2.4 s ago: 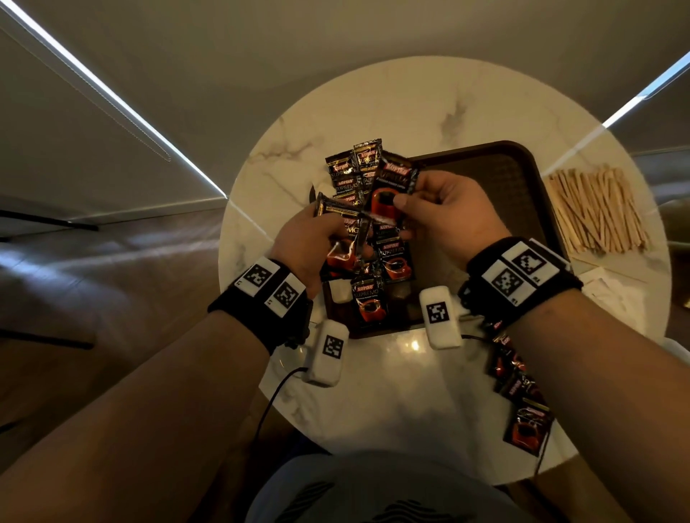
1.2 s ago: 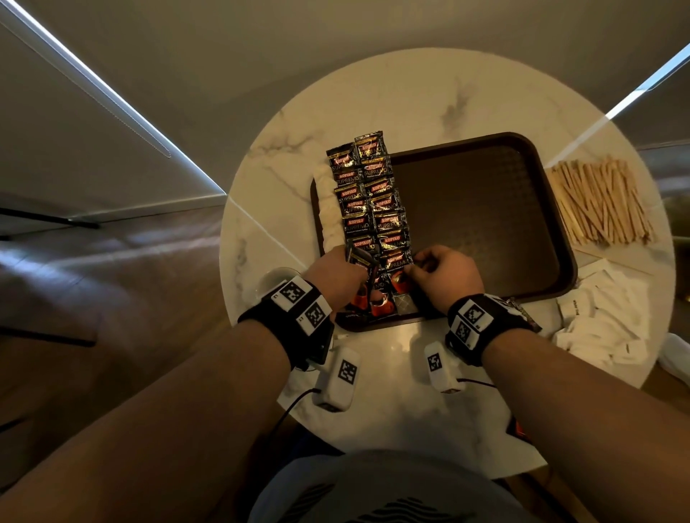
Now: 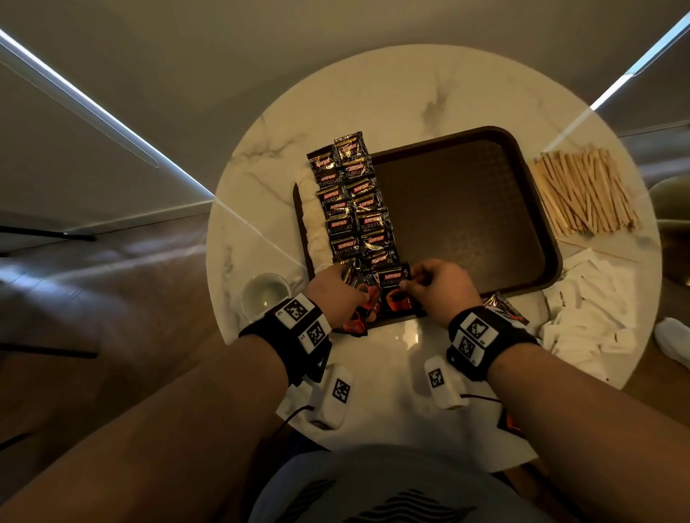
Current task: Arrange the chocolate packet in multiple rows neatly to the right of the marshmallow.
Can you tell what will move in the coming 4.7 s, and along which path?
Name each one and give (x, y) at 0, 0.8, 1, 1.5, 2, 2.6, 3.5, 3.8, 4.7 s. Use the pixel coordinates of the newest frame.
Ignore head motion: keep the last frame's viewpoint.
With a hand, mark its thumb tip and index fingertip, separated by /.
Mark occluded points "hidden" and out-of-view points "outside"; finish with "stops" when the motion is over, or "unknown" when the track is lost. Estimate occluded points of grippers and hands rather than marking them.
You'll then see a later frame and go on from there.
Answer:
black and red chocolate packet: hidden hidden (364, 261) (392, 204) (397, 154) (383, 151) (391, 173) (386, 155) (394, 146)
black and red chocolate packet: (361, 293) (358, 288) (352, 285) (352, 242) (319, 212) (323, 209) (326, 206) (333, 193) (326, 176)
left hand: (374, 295)/(362, 278) (366, 284)/(357, 267) (360, 268)/(356, 250) (359, 215)/(361, 204) (316, 210)/(318, 201) (319, 195)/(317, 195) (326, 200)/(320, 190) (326, 177)/(345, 158) (317, 173)/(334, 163)
right hand: (400, 284)/(405, 277) (399, 286)/(403, 263) (405, 257)/(407, 246) (401, 202)/(397, 194) (410, 163)/(410, 159) (395, 154)/(402, 164) (397, 170)/(406, 168) (395, 150)/(395, 139) (404, 153)/(403, 151)

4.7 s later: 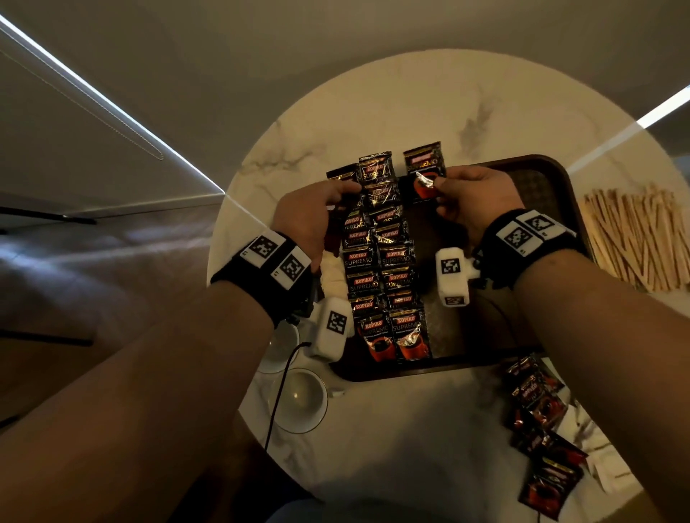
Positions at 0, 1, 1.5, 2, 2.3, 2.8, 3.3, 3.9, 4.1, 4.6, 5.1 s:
black and red chocolate packet: (426, 170) (413, 179) (410, 169) stops
black and red chocolate packet: (347, 205) (359, 227) (397, 202) (422, 202) (419, 203) (412, 196) stops
bunch of chocolate packets: (542, 431) (542, 431) (542, 431) (542, 431) (542, 431) (542, 431) (537, 431) (511, 427) (499, 424) (473, 407) (483, 384)
left hand: (337, 202)/(357, 191) (345, 207)/(344, 208) (368, 188)/(359, 196) (329, 215)/(319, 218) (327, 220)/(320, 221) (352, 211)/(339, 197) (534, 442)/(549, 365) (506, 427)/(523, 377) (507, 437)/(496, 392) (485, 428)/(485, 395) (506, 429)/(490, 384)
right hand: (438, 181)/(436, 178) (421, 181)/(433, 192) (413, 203)/(413, 196) (438, 199)/(438, 194) (435, 197)/(437, 194) (485, 198)/(482, 194) (586, 456)/(584, 399) (542, 459)/(531, 411) (535, 452)/(517, 409) (511, 427)/(497, 397) (551, 451)/(546, 391)

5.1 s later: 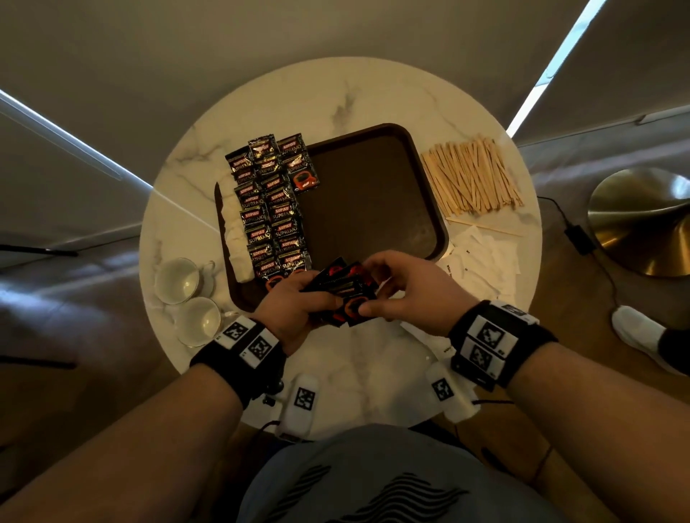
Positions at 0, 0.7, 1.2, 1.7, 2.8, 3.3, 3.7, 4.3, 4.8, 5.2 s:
bunch of chocolate packets: (343, 291) (250, 228) (213, 206) (217, 208) (232, 207) (239, 195) (230, 204) (228, 214) (235, 217) (244, 212)
black and red chocolate packet: hidden (285, 216) (302, 183) (302, 183) (300, 184) (298, 181) stops
black and red chocolate packet: hidden hidden hidden hidden hidden (237, 173) (294, 181) (288, 197) (291, 196) (268, 189)
left hand: (341, 308)/(341, 285) (249, 227)/(246, 206) (216, 212)/(214, 195) (224, 211)/(221, 196) (233, 211)/(230, 196) (245, 183)/(247, 178) (225, 196)/(233, 190) (225, 210)/(232, 203) (230, 210)/(237, 203) (253, 206)/(247, 201)
right hand: (360, 308)/(360, 270) (305, 233)/(303, 221) (317, 192)/(317, 185) (315, 187)/(323, 179) (310, 180)/(323, 169) (273, 180)/(267, 169) (325, 189)/(323, 186) (318, 196)/(323, 189) (323, 194)/(324, 198) (285, 175)/(293, 172)

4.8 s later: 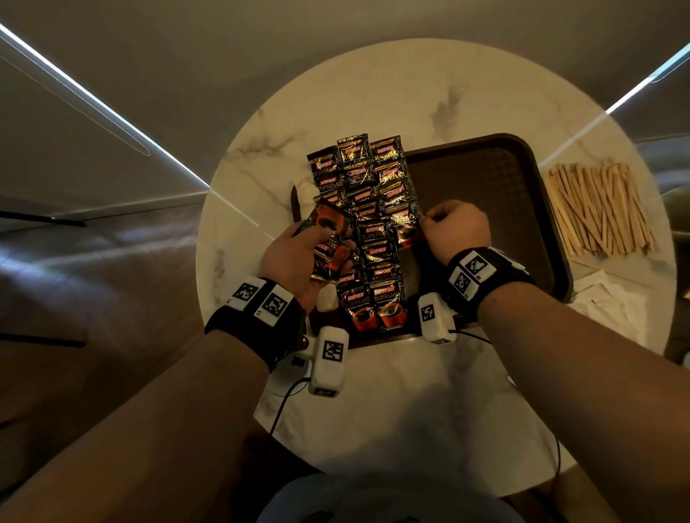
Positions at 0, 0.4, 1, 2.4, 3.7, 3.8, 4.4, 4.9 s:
bunch of chocolate packets: (329, 239) (342, 235) (340, 255) (360, 231) (377, 297) (382, 293) hidden hidden
black and red chocolate packet: hidden (372, 214) (431, 210) (410, 240) stops
black and red chocolate packet: hidden hidden hidden (391, 225) (414, 269) (414, 269) (414, 262) (413, 257)
black and red chocolate packet: hidden hidden hidden hidden hidden hidden (428, 259) (430, 288)
left hand: (329, 234)/(333, 223) (363, 235)/(344, 221) (341, 257)/(346, 234) (390, 245)/(372, 227) (385, 283)/(378, 275) (399, 279)/(383, 268) (409, 257)/(398, 245) (400, 320)/(390, 282)
right hand: (425, 215)/(424, 219) (404, 198)/(408, 192) (445, 213)/(446, 217) (411, 230)/(410, 225) (431, 268)/(433, 265) (430, 262)/(433, 260) (441, 268)/(428, 242) (448, 293)/(451, 303)

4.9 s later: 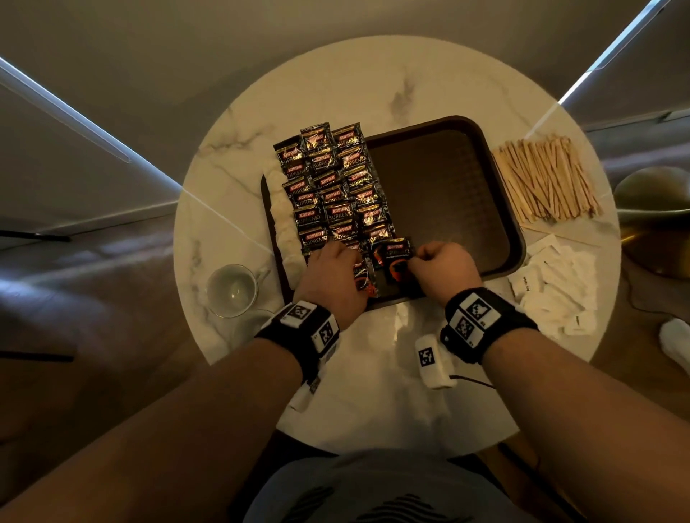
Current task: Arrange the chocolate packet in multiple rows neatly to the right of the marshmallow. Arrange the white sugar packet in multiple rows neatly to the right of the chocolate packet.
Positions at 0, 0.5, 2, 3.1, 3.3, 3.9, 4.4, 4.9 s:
pile of white sugar packets: (555, 289) (555, 289) (555, 289) (555, 289) (555, 289) (594, 315) (554, 321) (496, 347)
left hand: (367, 289)/(356, 256) (363, 302)/(358, 265) (378, 286)/(374, 230) (375, 300)/(374, 297) (412, 319)/(411, 296) (521, 379)/(531, 311) (476, 374)/(509, 302) (446, 377)/(485, 342)
right hand: (411, 262)/(414, 271) (401, 262)/(406, 256) (398, 251)/(404, 243) (482, 168)/(475, 156) (556, 255)/(559, 225) (524, 365)/(549, 307) (548, 285)/(572, 239) (518, 334)/(509, 293)

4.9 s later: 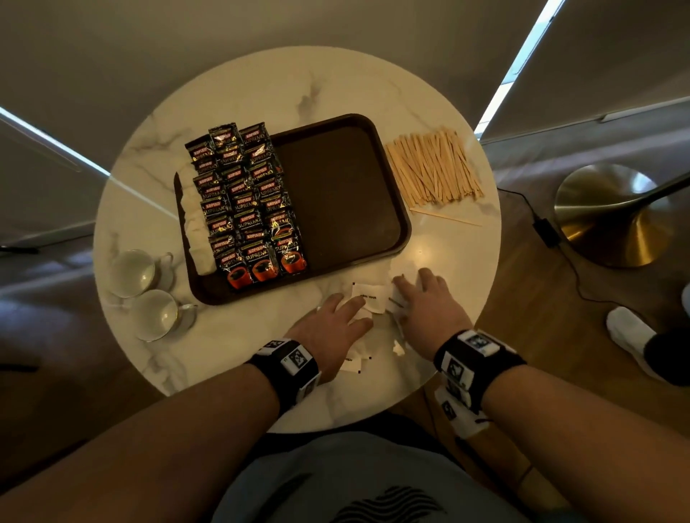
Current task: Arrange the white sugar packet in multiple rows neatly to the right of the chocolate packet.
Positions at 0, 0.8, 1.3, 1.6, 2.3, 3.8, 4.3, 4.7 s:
pile of white sugar packets: (375, 318) (326, 330) stops
small bunch of white sugar packets: hidden hidden (333, 286) (302, 239) (231, 208) (217, 205) (205, 183) (210, 184)
white sugar packet: hidden hidden hidden hidden (255, 196) (287, 138) (264, 121) (264, 121)
white sugar packet: hidden hidden hidden hidden hidden (235, 205) (235, 169) (271, 141)
left hand: (334, 349)/(371, 316) (301, 353)/(299, 301) (297, 341)/(293, 293) (275, 276)/(263, 229) (241, 205)/(242, 187) (226, 212)/(218, 193) (224, 181)/(217, 170) (219, 178)/(219, 171)
right hand: (402, 308)/(397, 271) (332, 326)/(333, 297) (331, 290)/(333, 280) (300, 240)/(300, 225) (239, 212)/(263, 205) (297, 137)/(306, 144) (234, 169)/(249, 175) (283, 150)/(279, 147)

